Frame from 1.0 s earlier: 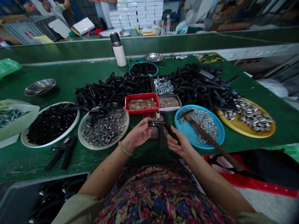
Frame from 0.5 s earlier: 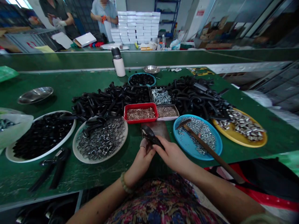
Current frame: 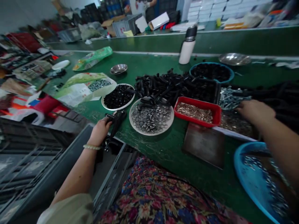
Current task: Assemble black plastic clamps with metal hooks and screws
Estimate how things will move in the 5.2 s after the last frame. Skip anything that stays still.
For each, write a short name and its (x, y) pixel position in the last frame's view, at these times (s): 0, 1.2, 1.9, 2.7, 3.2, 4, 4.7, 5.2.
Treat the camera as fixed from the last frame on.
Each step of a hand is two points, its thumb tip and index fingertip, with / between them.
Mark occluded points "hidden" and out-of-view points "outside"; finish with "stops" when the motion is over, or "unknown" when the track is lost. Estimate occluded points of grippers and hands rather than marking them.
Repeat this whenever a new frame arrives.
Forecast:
assembled black plastic clamp: (108, 128) (117, 118) stops
silver screw: hidden (254, 149) (217, 141) (198, 142) (235, 162) (276, 185) (238, 160) (217, 147)
small black plastic knob: hidden hidden (218, 136) (200, 148) (223, 162) (282, 199) (241, 168) (226, 159)
small metal spring: hidden hidden hidden hidden (229, 155) (277, 175) (240, 159) (219, 150)
left hand: (110, 122)/(110, 119) (204, 91)/(207, 90) (223, 148)/(223, 133) (170, 118)/(169, 117) (236, 167)/(233, 149) (277, 178)/(276, 172) (244, 156)/(256, 145) (155, 109)/(155, 100)
right hand: (236, 107)/(238, 110) (258, 155)/(255, 149) (214, 143)/(211, 142) (200, 148)/(197, 144) (239, 177)/(233, 162) (288, 203)/(281, 191) (245, 169)/(242, 162) (227, 160)/(226, 154)

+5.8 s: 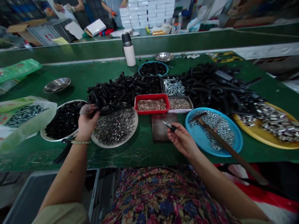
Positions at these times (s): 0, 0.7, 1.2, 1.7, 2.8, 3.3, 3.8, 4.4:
wooden-handled hammer: (221, 141) (221, 141) (221, 141) (221, 141) (221, 141) (221, 141) (203, 135) (215, 138)
small black plastic knob: (173, 128) (177, 139) (183, 141) (175, 138) (169, 132) stops
straight black plastic clamp handle: (94, 112) (166, 132) (171, 135) (165, 132) (168, 127) (168, 127) (167, 125) (169, 127)
left hand: (100, 111)/(96, 106) (178, 135)/(174, 126) (183, 140)/(176, 126) (176, 142)/(171, 119) (168, 134)/(168, 122) (168, 133)/(168, 120) (168, 133)/(167, 121) (169, 132)/(171, 122)
right hand: (174, 129)/(171, 125) (182, 146)/(175, 142) (185, 143)/(180, 133) (175, 140)/(174, 132) (173, 119)/(173, 120) (173, 125)/(171, 123) (189, 126)/(185, 121) (200, 126)/(197, 121)

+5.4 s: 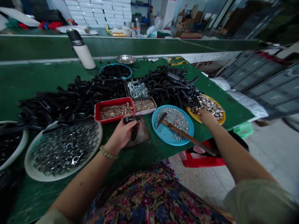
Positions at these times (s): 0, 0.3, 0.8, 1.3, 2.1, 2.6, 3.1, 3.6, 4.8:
small black plastic knob: (126, 120) (125, 120) hidden hidden hidden hidden hidden hidden (132, 142)
straight black plastic clamp handle: (134, 126) (133, 126) (127, 132) (124, 129) (128, 131) (130, 140) (125, 150) (129, 153) (125, 136)
shiny metal hook piece: hidden (197, 109) (146, 124) (130, 125) (129, 122) (128, 122) (131, 131) (133, 131) (137, 132)
curved black plastic clamp handle: hidden hidden hidden hidden hidden (155, 118) (149, 143) (140, 141) (129, 127)
left hand: (135, 120)/(133, 115) (137, 124)/(130, 116) (128, 123)/(122, 119) (132, 131)/(120, 115) (133, 128)/(131, 127) (131, 126)/(131, 127) (134, 135)/(136, 132) (135, 133)/(136, 130) (119, 106)/(121, 104)
right hand: (199, 114)/(195, 113) (194, 110)/(197, 109) (148, 126)/(149, 124) (131, 126)/(130, 124) unknown

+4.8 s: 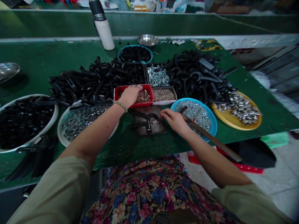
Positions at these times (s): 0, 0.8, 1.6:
straight black plastic clamp handle: (142, 124) (147, 126) (148, 126)
left hand: (138, 92)/(141, 91) (146, 117)/(151, 109) (146, 126)/(151, 119)
right hand: (162, 115)/(160, 116) (160, 118)/(160, 121) (184, 121)/(186, 114)

